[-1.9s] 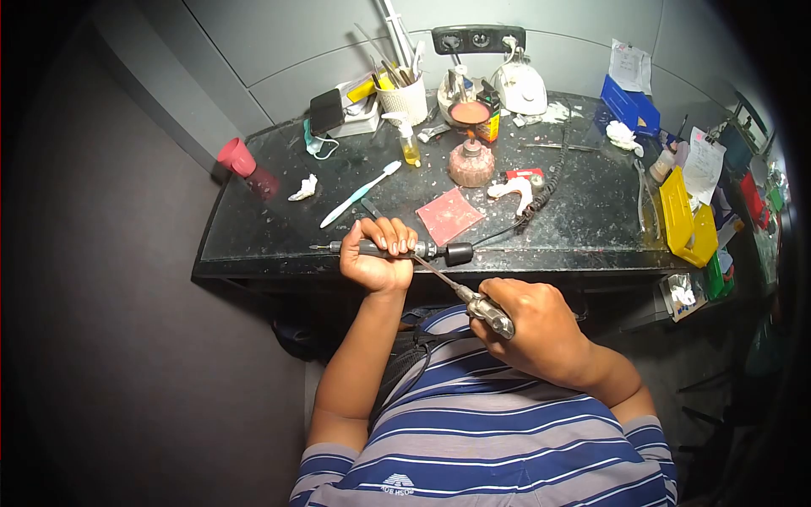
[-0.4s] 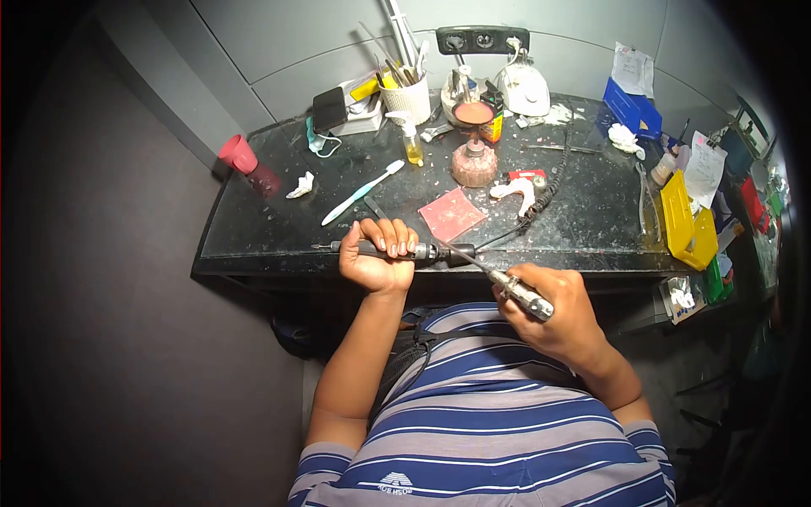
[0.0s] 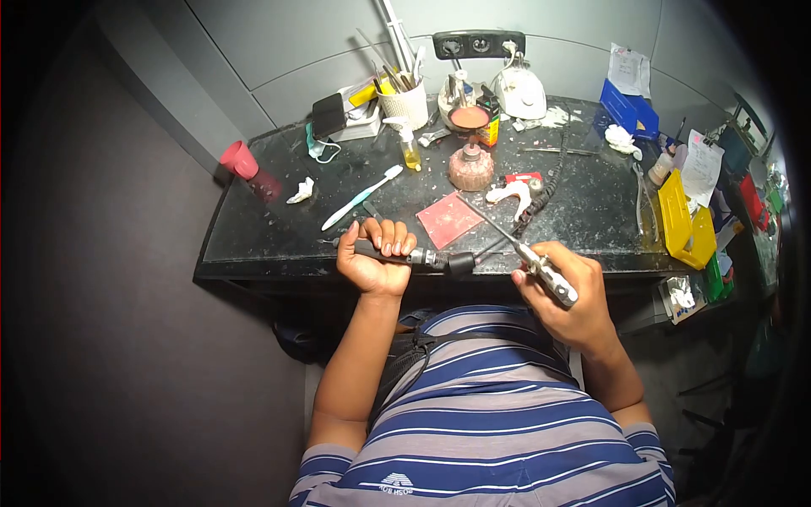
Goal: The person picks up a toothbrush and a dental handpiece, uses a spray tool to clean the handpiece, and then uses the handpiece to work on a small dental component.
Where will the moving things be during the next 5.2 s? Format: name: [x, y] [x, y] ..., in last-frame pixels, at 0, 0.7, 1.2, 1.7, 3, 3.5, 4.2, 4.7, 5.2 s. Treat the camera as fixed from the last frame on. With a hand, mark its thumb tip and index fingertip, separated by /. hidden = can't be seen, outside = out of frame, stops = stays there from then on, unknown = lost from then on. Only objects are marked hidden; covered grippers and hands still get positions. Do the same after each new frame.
grey dental handpiece: [395, 255] [405, 244] stops
metal air blow gun: [542, 271] [545, 321] [514, 321] [507, 319] [513, 312] [512, 311] [514, 311] [513, 315] [514, 318]
left hand: [348, 218]/[370, 243] [378, 223]/[390, 223] [379, 223]/[392, 222] [383, 222]/[393, 223] [416, 234]/[394, 222] stops
right hand: [520, 273]/[531, 260] [525, 325]/[534, 310] [502, 326]/[510, 308] [495, 327]/[504, 311] [501, 321]/[509, 303] [501, 319]/[510, 303] [502, 319]/[511, 302] [503, 322]/[514, 307] [504, 324]/[515, 310]

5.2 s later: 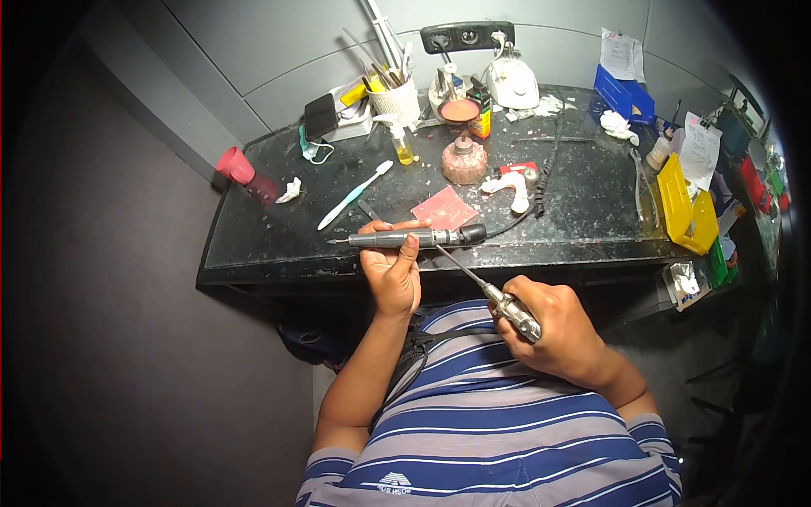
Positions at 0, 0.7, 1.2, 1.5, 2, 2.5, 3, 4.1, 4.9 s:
grey dental handpiece: [403, 238] [402, 239] [401, 239] [403, 235] [404, 240] [403, 241] [404, 242] [402, 242] [396, 262]
metal air blow gun: [511, 312] [537, 296] [544, 295] [614, 256] [620, 300] [557, 290] [548, 292] [537, 289] [552, 309]
left hand: [411, 233]/[387, 222] [402, 232]/[384, 221] [402, 232]/[385, 220] [397, 230]/[382, 218] [386, 224]/[383, 221] [382, 224]/[386, 226] [383, 224]/[387, 226] [390, 227]/[386, 224] [418, 256]/[390, 245]
right hand: [501, 318]/[512, 303] [522, 301]/[528, 291] [522, 295]/[532, 290] [588, 260]/[593, 255] [591, 315]/[596, 299] [539, 296]/[538, 286] [531, 299]/[531, 291] [518, 297]/[520, 289] [532, 315]/[532, 306]

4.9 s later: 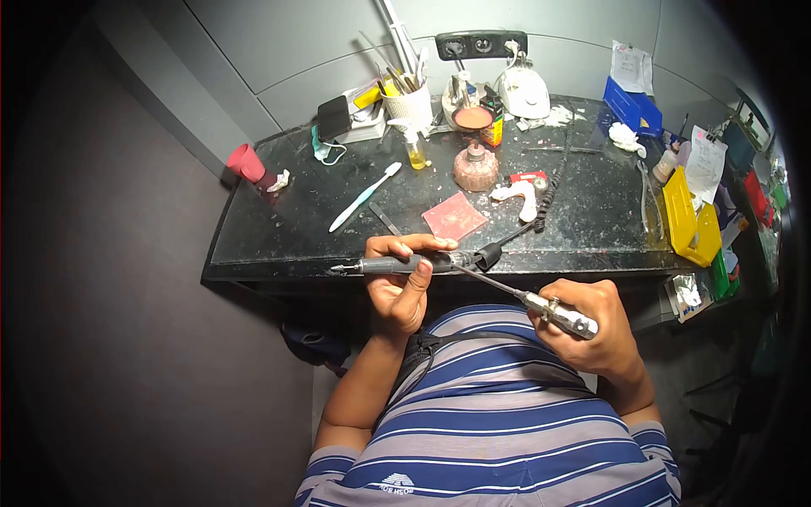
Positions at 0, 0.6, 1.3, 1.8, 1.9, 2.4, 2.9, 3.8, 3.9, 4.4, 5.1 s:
grey dental handpiece: [409, 264] [414, 260] [427, 247] [428, 229] [426, 230] [433, 229] [434, 229] stops
metal air blow gun: [560, 314] [570, 315] [556, 309] [543, 331] [537, 335] stops
left hand: [431, 259]/[403, 247] [427, 254]/[402, 240] [418, 241]/[408, 231] [386, 231]/[404, 224] [385, 234]/[406, 226] [391, 234]/[417, 225] [399, 234]/[418, 225] [401, 234]/[421, 228] stops
right hand: [540, 320]/[541, 311] [550, 320]/[553, 311] [533, 318]/[537, 294] [518, 330]/[521, 302] [511, 335]/[517, 310] [508, 329]/[517, 310] [509, 322]/[516, 312] [513, 329]/[518, 325] [514, 329]/[517, 326] [516, 330]/[518, 326] [514, 336]/[516, 325]

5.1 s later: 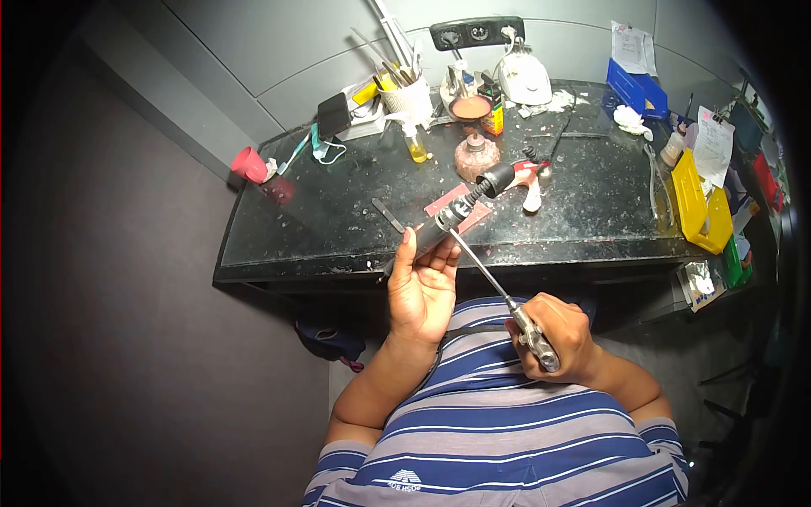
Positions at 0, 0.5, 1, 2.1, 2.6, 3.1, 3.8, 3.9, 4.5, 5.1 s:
grey dental handpiece: [435, 229] [439, 245] [457, 254] [480, 267] [485, 262] [489, 270] stops
metal air blow gun: [533, 337] [627, 314] [653, 280] [644, 286] stops
left hand: [399, 233]/[420, 227] [421, 237]/[427, 230] [446, 244]/[449, 234] [468, 255]/[471, 247] [475, 254]/[473, 244] [485, 261]/[483, 250] [485, 268]/[480, 252] stops
right hand: [517, 331]/[518, 319] [612, 323]/[612, 311] [640, 269]/[646, 284] [554, 276]/[552, 246] [538, 275]/[537, 243] [523, 287]/[529, 255] [527, 283]/[536, 252] [528, 288]/[535, 256] [523, 291]/[533, 256] [519, 298]/[525, 259]

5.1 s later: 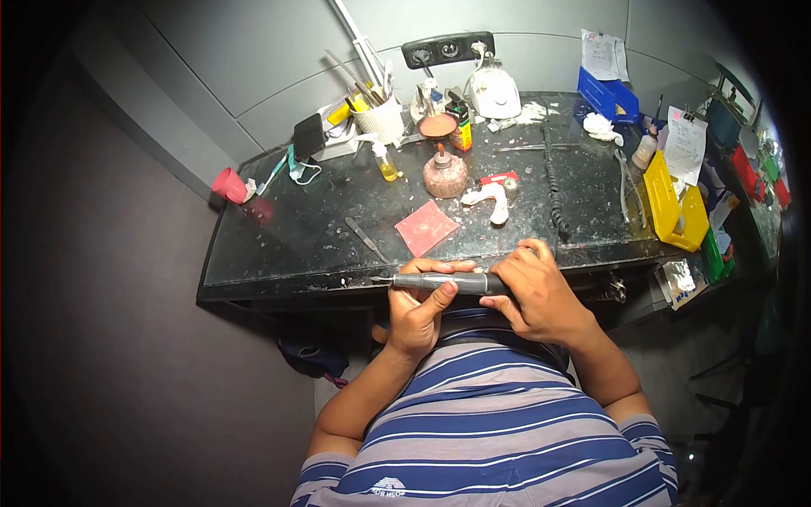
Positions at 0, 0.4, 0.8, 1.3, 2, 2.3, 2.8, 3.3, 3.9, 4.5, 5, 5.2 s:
grey dental handpiece: [459, 284] [457, 279] [466, 271] [468, 263] [514, 258] [566, 211] [572, 81] [580, 109] [587, 111] [588, 112] [547, 146] [543, 157]
small white denture piece: hidden hidden hidden hidden hidden hidden hidden hidden hidden [247, 196] [266, 177] [268, 175]
left hand: [455, 283]/[448, 266] [436, 245]/[444, 274] [444, 220]/[437, 285] [420, 212]/[435, 274] [480, 255]/[499, 267] [401, 228]/[435, 173] [310, 129]/[321, 125] [326, 137]/[335, 145] [240, 187]/[248, 189] [246, 187]/[255, 189] [266, 165]/[271, 173] [270, 162]/[274, 170]
right hand: [487, 308]/[491, 270] [478, 285]/[479, 266] [471, 311]/[484, 301] [482, 269]/[487, 265] [547, 223]/[504, 208] [600, 173]/[539, 158] [567, 57]/[539, 57] [548, 92]/[545, 93] [562, 93]/[572, 108] [557, 97]/[559, 104] [528, 151]/[551, 152] [528, 165]/[556, 160]

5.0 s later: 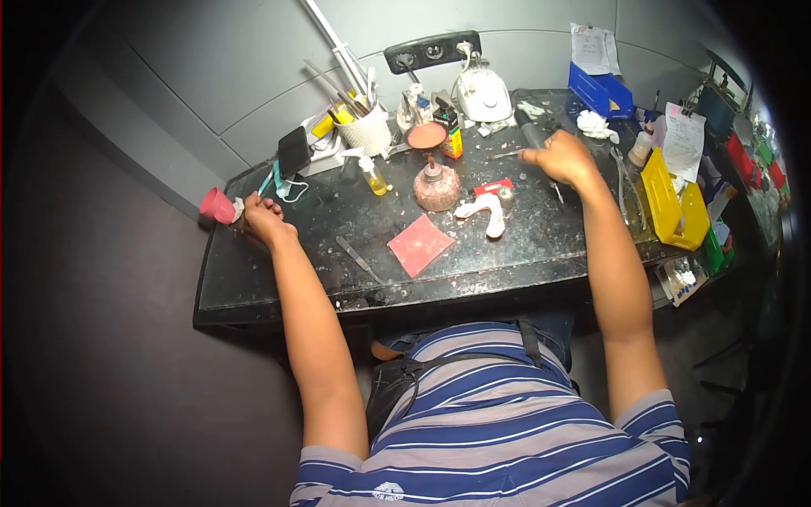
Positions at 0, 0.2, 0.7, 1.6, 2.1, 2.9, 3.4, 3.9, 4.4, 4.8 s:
grey dental handpiece: [541, 150] [537, 161] [534, 165] [539, 144] [503, 185] [510, 175] stops
small white denture piece: [252, 199] [254, 197] [282, 187] [353, 166] [353, 167] [456, 216] [463, 225] stops
white plaster dental cast: [489, 203] [489, 203] [489, 203] [489, 203] [481, 228] [479, 234] stops
left hand: [251, 186]/[257, 194] [254, 183]/[260, 191] [389, 187]/[387, 179] [348, 164]/[355, 156] [340, 166]/[351, 160] [455, 216]/[462, 206] [465, 230]/[467, 219] [460, 225]/[462, 215] [465, 232]/[461, 218] [466, 230]/[463, 219]
right hand: [522, 156]/[546, 156] [523, 171]/[551, 162] [517, 176]/[549, 167] [510, 150]/[518, 158] [495, 214]/[509, 217] [502, 207]/[499, 211] [499, 209]/[514, 213] stops

